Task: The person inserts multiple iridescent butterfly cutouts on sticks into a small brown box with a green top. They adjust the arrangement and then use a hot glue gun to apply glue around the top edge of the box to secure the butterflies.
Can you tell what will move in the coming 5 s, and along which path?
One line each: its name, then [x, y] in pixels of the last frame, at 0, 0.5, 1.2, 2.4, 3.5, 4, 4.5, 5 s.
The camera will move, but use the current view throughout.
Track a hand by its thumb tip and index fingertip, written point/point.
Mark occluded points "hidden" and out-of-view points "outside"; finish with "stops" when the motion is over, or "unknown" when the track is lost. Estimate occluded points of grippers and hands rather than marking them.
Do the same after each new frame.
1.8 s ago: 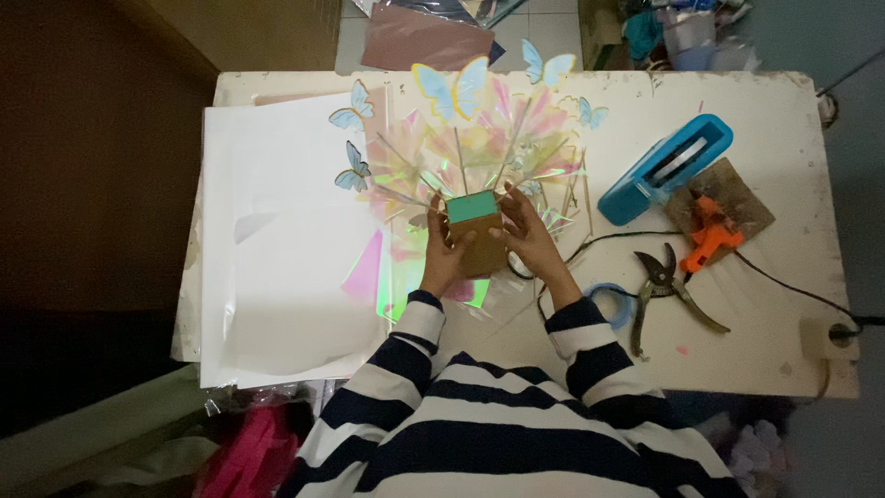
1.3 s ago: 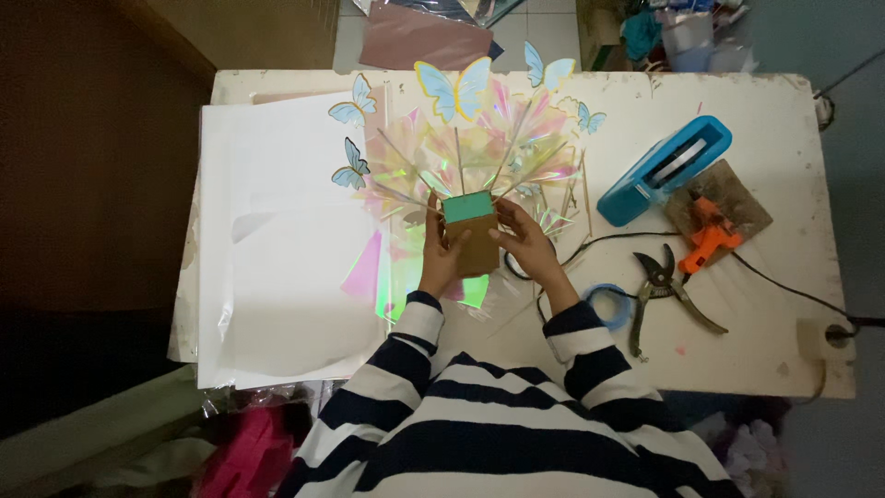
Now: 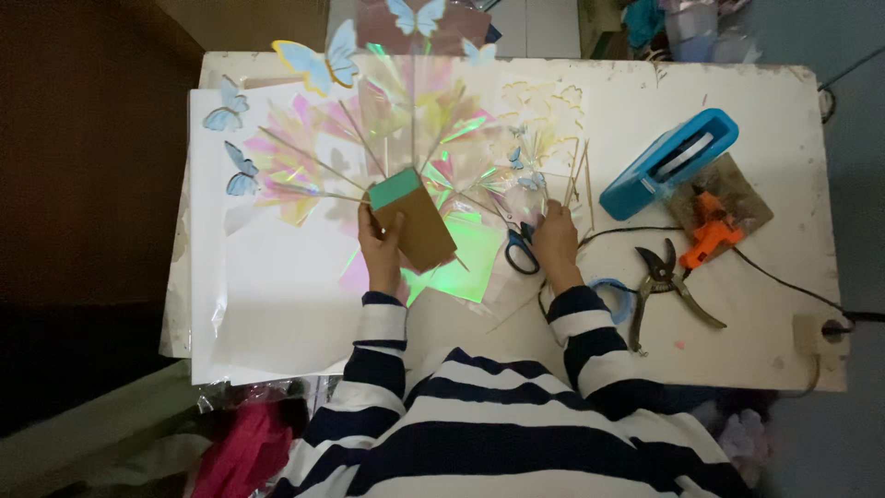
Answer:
brown box with green foam top: [412, 221] [455, 223] [477, 224] [484, 238] [485, 239] [486, 240] [486, 239] [480, 225]
small butterfly stick with iridescent film: [534, 166] [563, 138] [613, 160] [442, 141] [449, 156] [452, 159] [454, 160] [430, 147]
left hand: [406, 214]/[372, 189] [459, 220]/[423, 188] [482, 218]/[447, 186] [495, 235]/[465, 193] [483, 238]/[463, 197] [490, 235]/[464, 194] [487, 232]/[464, 194] [483, 220]/[446, 188]
right hand: [542, 214]/[551, 205] [561, 209]/[562, 209] [586, 215]/[587, 206] [478, 191]/[468, 185] [479, 203]/[475, 201] [475, 195]/[472, 196] [475, 194]/[472, 195] [516, 187]/[511, 185]

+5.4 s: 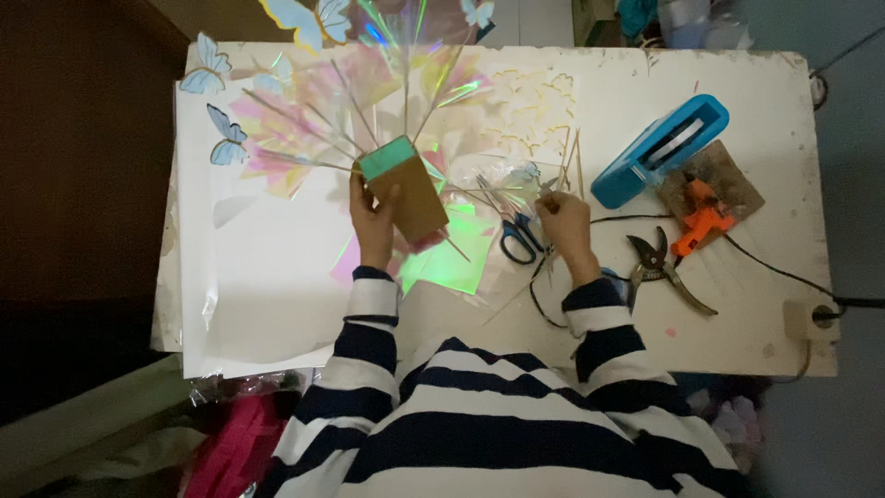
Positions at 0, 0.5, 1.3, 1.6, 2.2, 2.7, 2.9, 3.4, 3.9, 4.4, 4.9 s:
brown box with green foam top: [404, 191] [383, 218] [445, 227] [469, 230] [397, 218] [360, 235] [362, 234] [458, 227] [468, 230] stops
small butterfly stick with iridescent film: [315, 113] [297, 132] [381, 149] [417, 148] [308, 140] [260, 167] [259, 165] [401, 151] [421, 154] stops
dark-edged butterfly stick with iridescent film: [513, 187] [515, 189] [602, 142] [561, 123] [559, 155] [548, 203] [548, 203] hidden hidden hidden hidden
large butterfly stick with iridescent film: [454, 243] [454, 243] [454, 243] [454, 243] [454, 243] [435, 216] [447, 199] [551, 138] [516, 129] [498, 118] [504, 117]
left hand: [399, 185]/[357, 157] [381, 206]/[342, 185] [449, 219]/[415, 191] [472, 226]/[437, 194] [397, 204]/[355, 192] [347, 221]/[310, 208] [346, 221]/[310, 209] [458, 223]/[423, 194] [470, 227]/[439, 194] stops
right hand: [538, 204]/[541, 202] [536, 209]/[543, 213] [572, 161]/[558, 163] [530, 164]/[525, 151] [564, 185]/[541, 179] [456, 244]/[467, 234] [467, 237]/[474, 237] [511, 178]/[512, 175] [495, 175]/[498, 173] [485, 173]/[487, 178] [482, 172]/[494, 168]

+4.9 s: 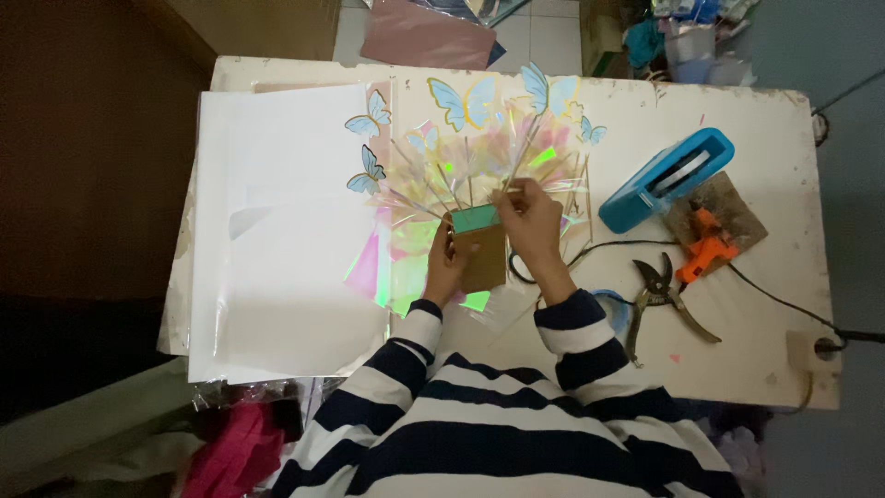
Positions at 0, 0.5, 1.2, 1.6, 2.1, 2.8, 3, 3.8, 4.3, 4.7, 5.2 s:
brown box with green foam top: [478, 248] [478, 246] [477, 247] [478, 249] [461, 243] [444, 236] [464, 237] [481, 249] stops
small butterfly stick with iridescent film: [437, 170] [432, 168] [431, 167] [434, 168] [410, 162] [379, 157] [401, 160] [437, 168] stops
dark-edged butterfly stick with iridescent film: hidden hidden hidden hidden hidden [574, 199] [597, 171] [521, 149] [499, 143] [484, 143] [480, 147]
large butterfly stick with iridescent film: [528, 144] [522, 151] [512, 162] [517, 168] [490, 157] [454, 143] [480, 146] [509, 160] [510, 160] [514, 161] [517, 154]
left hand: [486, 244]/[453, 209] [487, 246]/[453, 214] [481, 247]/[448, 213] [483, 245]/[451, 212] [455, 235]/[428, 214] [443, 230]/[408, 204] [463, 231]/[432, 206] [486, 246]/[456, 212] stops
right hand: [496, 192]/[507, 188] [502, 197]/[500, 208] [498, 200]/[504, 207] [497, 207]/[505, 213] [542, 197]/[544, 193] [571, 236]/[570, 238] [556, 209]/[560, 208] [497, 192]/[500, 189] [484, 193]/[488, 198] [480, 199]/[488, 204] [482, 182]/[483, 185]

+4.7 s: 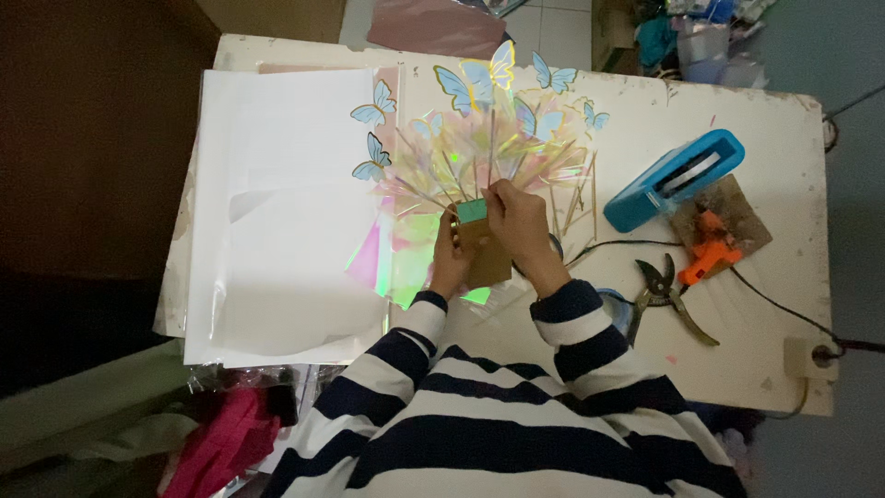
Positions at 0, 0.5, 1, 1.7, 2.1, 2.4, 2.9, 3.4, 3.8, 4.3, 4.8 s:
small butterfly stick with iridescent film: [442, 156] [443, 157] [439, 160] [453, 162] [462, 158] [468, 159] [469, 160] [457, 161] stops
dark-edged butterfly stick with iridescent film: [492, 136] [488, 139] [491, 167] [501, 163] [513, 159] [526, 145] [516, 140] [496, 161] [503, 165] stops
large butterfly stick with iridescent film: [523, 155] [525, 148] [520, 155] [528, 157] [540, 156] [553, 156] [556, 157] [532, 154] stops
right hand: [485, 192]/[494, 198] [489, 176]/[490, 178] [490, 214]/[495, 226] [495, 197]/[501, 205] [505, 183]/[512, 189] [519, 166]/[520, 178] [509, 157]/[512, 169] [494, 181]/[502, 190] [498, 190]/[515, 190] [493, 190]/[529, 168] [497, 202]/[497, 206]

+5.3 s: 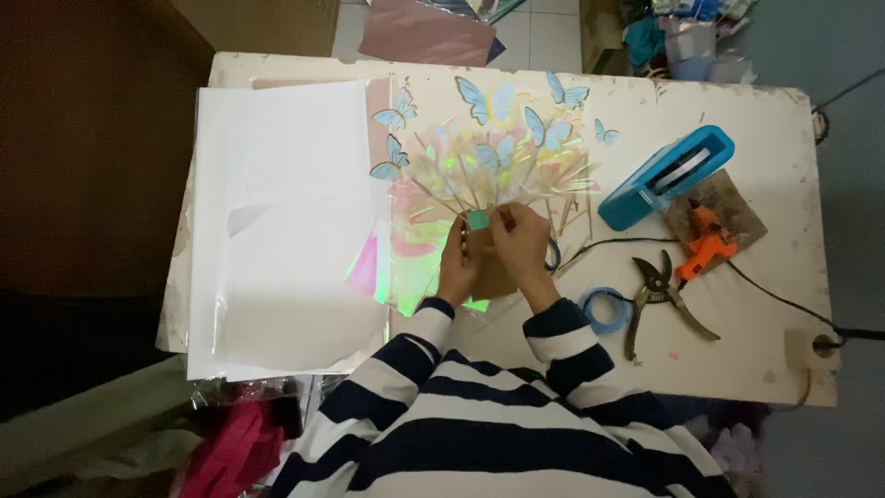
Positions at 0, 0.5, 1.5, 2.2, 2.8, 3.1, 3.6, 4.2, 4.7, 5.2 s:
brown box with green foam top: [488, 255] [491, 256] [494, 258] [493, 259] [478, 247] [471, 241] [467, 240] [379, 249] [422, 241] [472, 246]
small butterfly stick with iridescent film: [455, 163] [460, 164] [460, 170] [458, 172] [431, 161] [420, 155] [412, 156] [284, 172] [357, 166] [424, 162]
dark-edged butterfly stick with iridescent film: [495, 181] [502, 186] [501, 189] [502, 188] [472, 181] [458, 175] [450, 176] [317, 174] [386, 168] [464, 178]
large butterfly stick with iridescent film: [531, 163] [537, 166] [544, 149] [546, 148] [511, 160] [499, 157] [493, 157] [355, 149] [421, 145] [503, 156]
small dark-edged butterfly stick with iridescent film: hidden hidden hidden hidden hidden hidden hidden [504, 201] [537, 189] [589, 156]
left hand: [481, 250]/[464, 213] [495, 247]/[466, 210] [500, 250]/[470, 213] [493, 255]/[466, 217] [482, 243]/[451, 210] [482, 236]/[451, 202] [466, 227]/[438, 200] [370, 227]/[333, 216] [415, 220]/[382, 209] [478, 237]/[443, 209]
right hand: [494, 215]/[497, 217] [497, 220]/[502, 220] [510, 166]/[526, 188] [507, 176]/[529, 190] [591, 165]/[584, 166] [618, 229]/[624, 230] [558, 264]/[563, 263] [501, 242]/[508, 240] [523, 229]/[525, 227] [537, 196]/[539, 195]

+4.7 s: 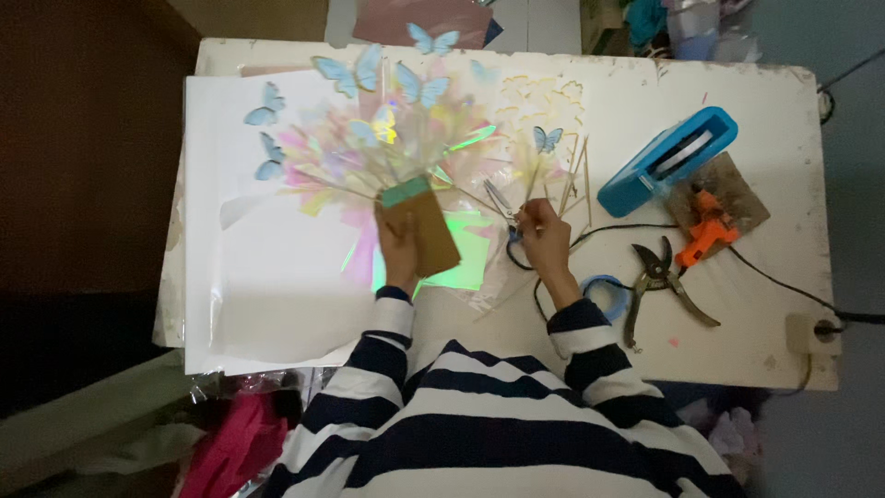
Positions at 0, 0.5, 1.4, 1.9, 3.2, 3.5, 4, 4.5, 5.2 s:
brown box with green foam top: [419, 227] [470, 231] [472, 234] [473, 235] [483, 237] stops
small butterfly stick with iridescent film: [351, 151] [419, 145] [425, 149] [425, 149] [447, 148] stops
dark-edged butterfly stick with iridescent film: [380, 152] [461, 161] [466, 165] [467, 168] [487, 171] stops
large butterfly stick with iridescent film: [416, 127] [501, 137] [506, 141] [507, 142] [521, 147] stops
small dark-edged butterfly stick with iridescent film: [536, 172] [591, 136] [574, 125] [548, 143] [554, 174] [552, 176] [557, 178] [552, 175] [550, 174]
left hand: [412, 205]/[378, 195] [476, 222]/[441, 193] [483, 227]/[446, 194] [485, 227]/[448, 193] [495, 231]/[460, 194] [499, 229]/[465, 193] [501, 231]/[464, 195] [486, 233]/[464, 197] [495, 232]/[460, 198]
right hand: [523, 213]/[525, 211] [536, 178]/[539, 178] [529, 177]/[530, 169] [509, 191]/[507, 188] [547, 204]/[540, 209] [583, 159]/[574, 174] [597, 130]/[597, 146] [529, 127]/[550, 125] [537, 122]/[534, 110]

